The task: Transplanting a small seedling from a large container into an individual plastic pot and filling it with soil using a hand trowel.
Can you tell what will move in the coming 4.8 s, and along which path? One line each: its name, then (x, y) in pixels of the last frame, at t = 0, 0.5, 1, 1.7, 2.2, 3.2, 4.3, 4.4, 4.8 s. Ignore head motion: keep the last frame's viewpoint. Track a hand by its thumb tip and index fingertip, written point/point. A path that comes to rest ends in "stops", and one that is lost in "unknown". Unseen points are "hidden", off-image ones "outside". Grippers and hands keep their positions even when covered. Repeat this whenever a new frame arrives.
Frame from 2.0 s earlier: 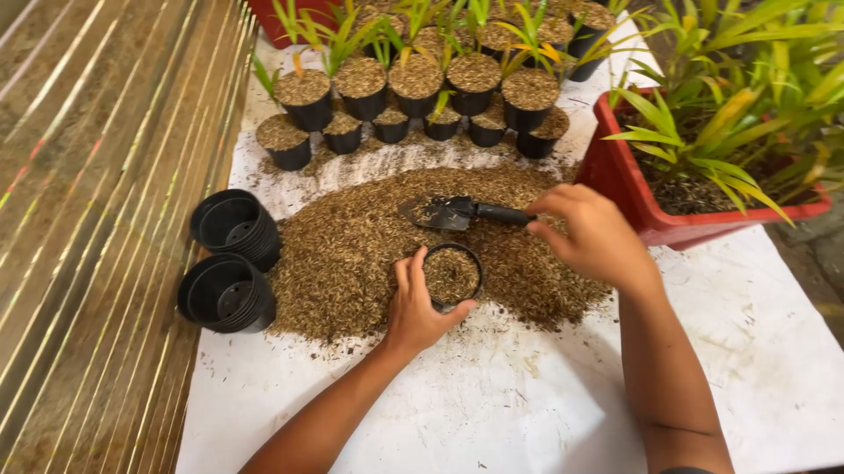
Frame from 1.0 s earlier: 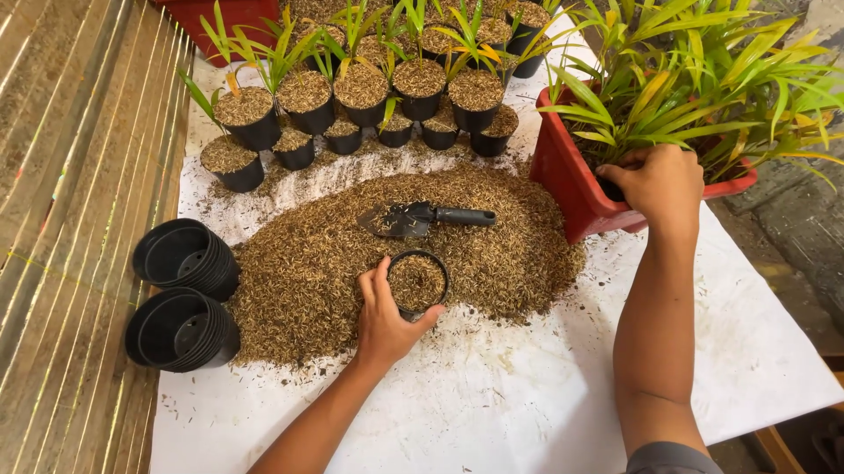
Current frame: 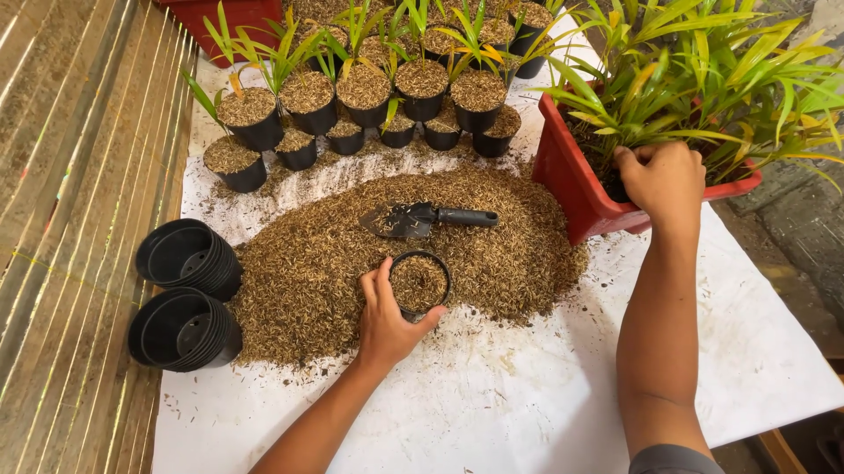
small green seedling: hidden hidden hidden hidden hidden (649, 119) (580, 157) (569, 156) (480, 185)
left hand: (445, 307)/(390, 259) (445, 306)/(390, 258) (445, 306)/(388, 258) (446, 307)/(389, 259) (446, 307)/(390, 260) (446, 306)/(390, 260) (443, 309)/(385, 257) (440, 312)/(381, 258) (430, 293)/(411, 267)
right hand: (620, 151)/(653, 181) (604, 162)/(616, 172) (605, 155)/(618, 174) (624, 178)/(608, 161) (617, 177)/(601, 173) (641, 148)/(643, 152) (572, 194)/(571, 197) (558, 195)/(558, 196) (469, 220)/(467, 215)

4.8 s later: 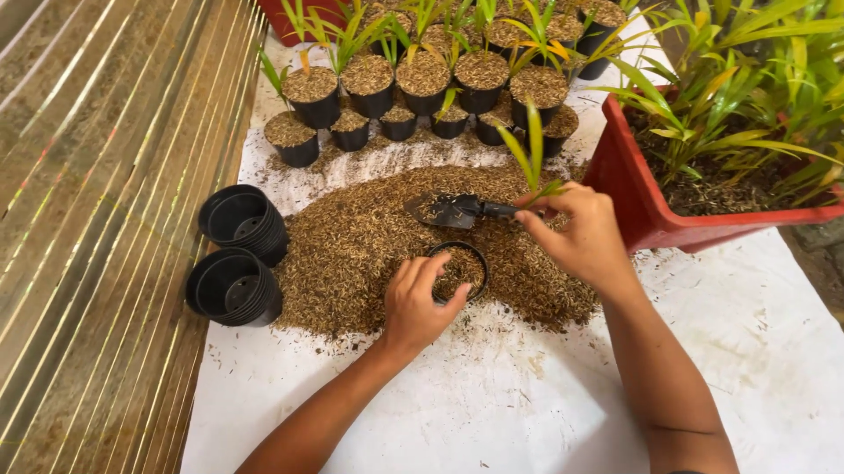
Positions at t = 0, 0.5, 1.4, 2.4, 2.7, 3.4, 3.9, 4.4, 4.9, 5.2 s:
small green seedling: (534, 182) (473, 218) (473, 217) (457, 245) (444, 255) (439, 255) stops
left hand: (468, 285)/(452, 257) (448, 268)/(451, 261) (457, 265)/(459, 257) (446, 275)/(447, 267) (440, 270)/(440, 264) (451, 268)/(449, 265) (447, 265)/(452, 261) (447, 266)/(453, 261) (447, 267)/(453, 262) (438, 271)/(447, 264)
right hand: (519, 215)/(517, 211) (473, 246)/(472, 245) (468, 250)/(469, 249) (464, 258)/(465, 258) (459, 268)/(455, 262) (461, 273)/(458, 266) (474, 283)/(467, 283) (464, 302)/(452, 302) (496, 280)/(490, 277) (490, 282)/(479, 273)

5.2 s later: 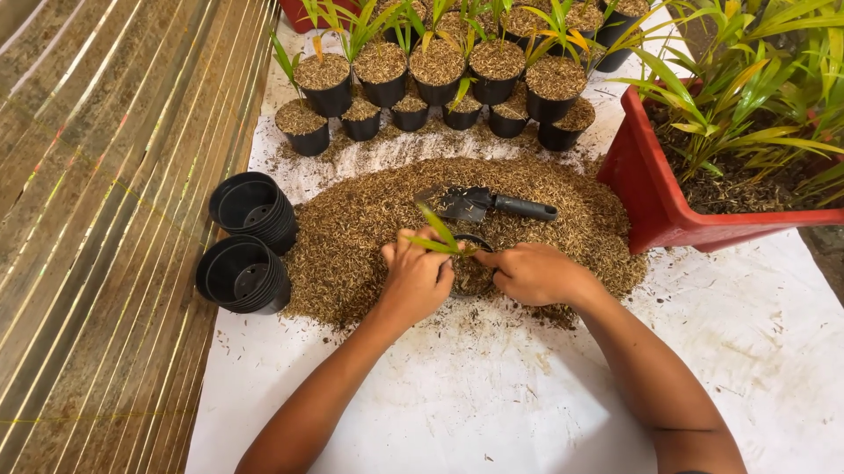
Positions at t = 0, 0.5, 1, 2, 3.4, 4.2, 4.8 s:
black hand trowel: (485, 201) (485, 201) (485, 201) (502, 182) (516, 223) (530, 218) (536, 214)
left hand: (449, 263)/(458, 256) (444, 281)/(454, 264) (445, 298)/(456, 269) (488, 296)/(442, 258) stops
right hand: (502, 276)/(490, 266) (497, 269)/(492, 269) (489, 277)/(489, 281) (519, 196)/(522, 179) (528, 227)/(533, 228) (553, 224)/(550, 215) (566, 220)/(563, 210)

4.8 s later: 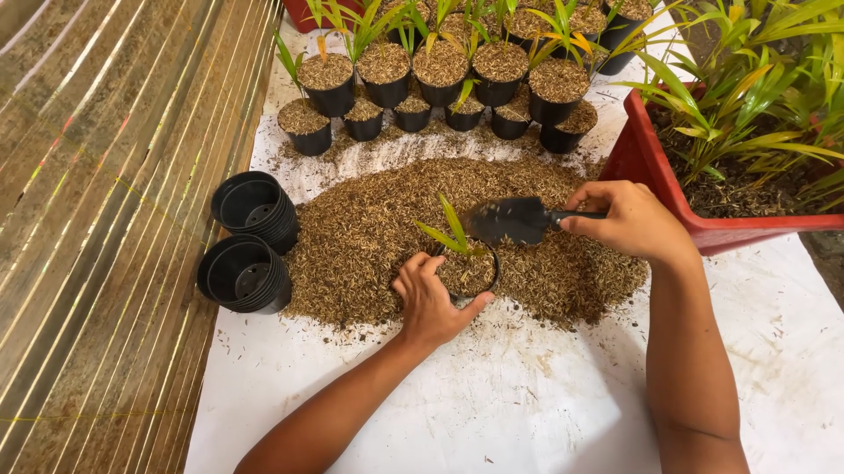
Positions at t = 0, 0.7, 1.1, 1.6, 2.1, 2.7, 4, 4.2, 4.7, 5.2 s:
black hand trowel: (539, 219) (517, 223) (529, 218) (519, 211) (518, 224) (518, 222) (517, 226) (522, 220) (528, 175) (536, 181)
right hand: (569, 225)/(566, 215) (535, 228)/(538, 224) (547, 218)/(550, 216) (544, 220)/(542, 204) (534, 228)/(534, 224) (532, 220)/(532, 221) (530, 226)/(530, 225) (541, 217)/(537, 217) (555, 199)/(546, 176) (537, 182)/(521, 186)

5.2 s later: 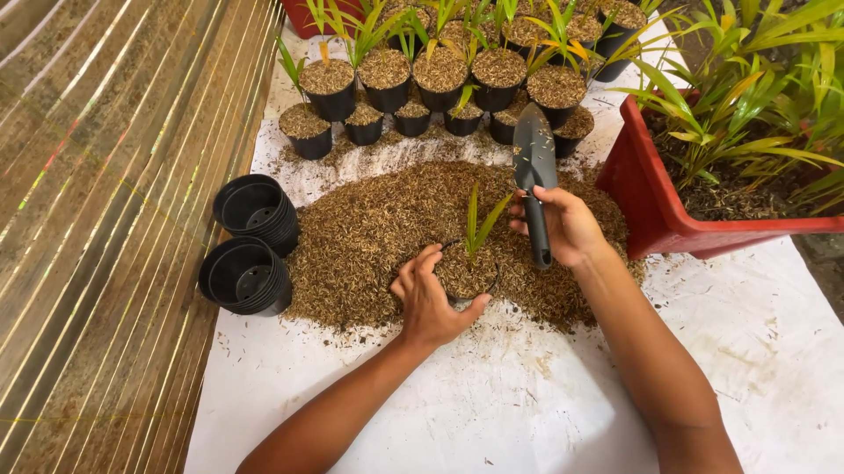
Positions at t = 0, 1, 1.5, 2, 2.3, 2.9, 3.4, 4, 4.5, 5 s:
black hand trowel: (534, 184) (518, 215) (505, 200) (517, 214) (518, 232) (528, 233) (528, 220) (516, 214) stops
left hand: (482, 296)/(443, 252) (488, 296)/(442, 244) (487, 298)/(442, 245) (488, 298)/(441, 245) (488, 298)/(442, 245) (489, 297)/(442, 244) (477, 299)/(444, 251) (485, 296)/(444, 247) (483, 297)/(445, 245) (462, 297)/(440, 240)
right hand: (535, 185)/(520, 190) (499, 220)/(507, 234) (483, 206)/(483, 207) (502, 220)/(503, 226) (505, 233)/(503, 240) (510, 229)/(510, 236) (511, 224)/(511, 237) (499, 211)/(505, 230) (495, 214)/(504, 234) (497, 220)/(507, 236)

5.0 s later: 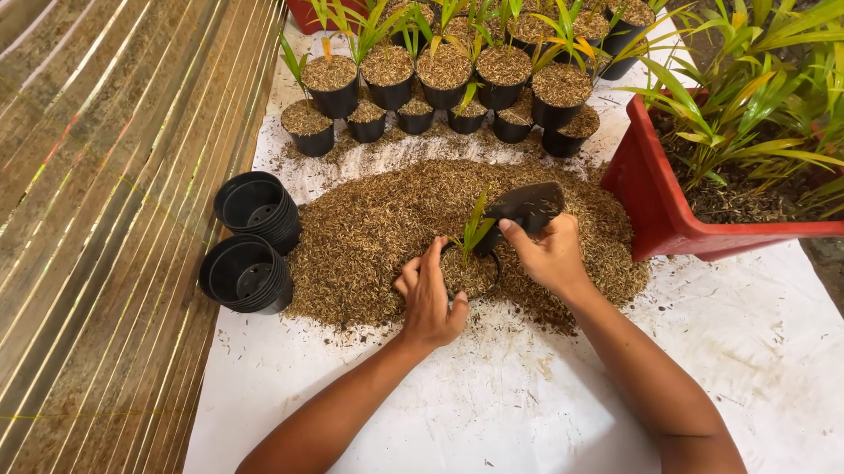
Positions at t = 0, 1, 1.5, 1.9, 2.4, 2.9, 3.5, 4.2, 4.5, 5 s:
black hand trowel: (514, 217) (522, 216) (522, 213) (512, 214) (525, 208) (518, 214) (515, 214) (541, 180) (525, 192) (517, 215)
left hand: (464, 296)/(441, 239) (477, 298)/(462, 266) (473, 302)/(453, 255) (479, 297)/(450, 251) (477, 299)/(458, 264) (469, 303)/(448, 257) (468, 300)/(444, 254) (484, 298)/(447, 258) stops
right hand: (500, 220)/(509, 236) (500, 220)/(502, 232) (504, 216)/(505, 224) (496, 218)/(495, 215) (505, 209)/(507, 208) (494, 215)/(495, 212) (498, 217)/(499, 227) (520, 203)/(542, 166) (537, 203)/(540, 180) (518, 227)/(531, 232)

